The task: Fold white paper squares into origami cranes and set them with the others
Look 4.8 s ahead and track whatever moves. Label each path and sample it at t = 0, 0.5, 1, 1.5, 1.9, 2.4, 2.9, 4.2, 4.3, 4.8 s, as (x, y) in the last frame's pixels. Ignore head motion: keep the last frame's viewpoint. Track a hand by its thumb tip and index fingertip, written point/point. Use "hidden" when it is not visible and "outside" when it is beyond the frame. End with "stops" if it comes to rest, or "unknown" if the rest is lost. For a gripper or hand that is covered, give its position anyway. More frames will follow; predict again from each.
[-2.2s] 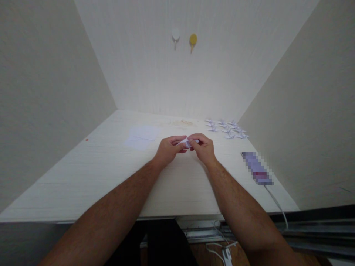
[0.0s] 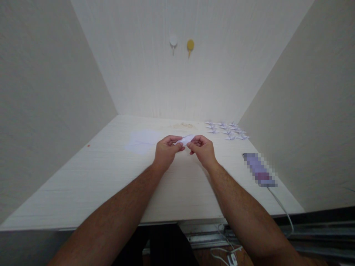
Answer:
right hand: (187, 144)/(191, 142) (186, 144)/(190, 144) (187, 143)/(190, 146) (189, 141)/(192, 145) (190, 140)/(193, 144) (193, 139)/(194, 142) (194, 138)/(195, 141) (197, 142)/(194, 141) (195, 143)/(192, 142) (188, 144)/(188, 143)

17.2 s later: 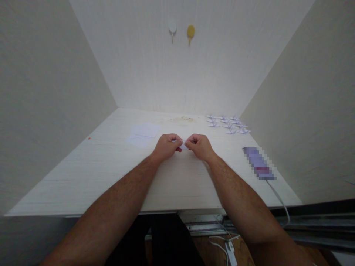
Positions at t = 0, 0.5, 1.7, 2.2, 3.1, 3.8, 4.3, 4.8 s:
white origami paper piece: (184, 146) (183, 143) (183, 145) (182, 145) (183, 143) (183, 144) (185, 144) (183, 137)
left hand: (183, 141)/(183, 145) (182, 138)/(183, 142) (185, 144)/(183, 146) (184, 143)/(183, 145) (183, 142)/(183, 143) (183, 141)/(183, 143) (183, 144)/(183, 146) (181, 136)/(178, 136)

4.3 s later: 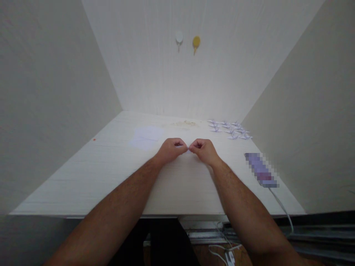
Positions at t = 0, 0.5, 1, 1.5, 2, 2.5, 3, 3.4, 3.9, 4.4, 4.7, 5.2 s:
white origami paper piece: (188, 148) (186, 141) (185, 141) (185, 143) stops
left hand: (186, 148)/(186, 150) (184, 139)/(181, 140) (186, 146)/(183, 143) (188, 144)/(186, 145) (188, 144)/(187, 145) (186, 144)/(185, 149) (186, 142)/(184, 145) (186, 141)/(183, 144) (185, 144)/(184, 145) (186, 144)/(185, 145) (184, 142)/(183, 144) (187, 143)/(183, 146)
right hand: (190, 148)/(191, 150) (186, 146)/(189, 146) (189, 143)/(190, 142) (190, 144)/(188, 141) (190, 143)/(189, 143) (189, 144)/(188, 145) (189, 146)/(185, 145) (189, 142)/(189, 141) (188, 145)/(188, 148) stops

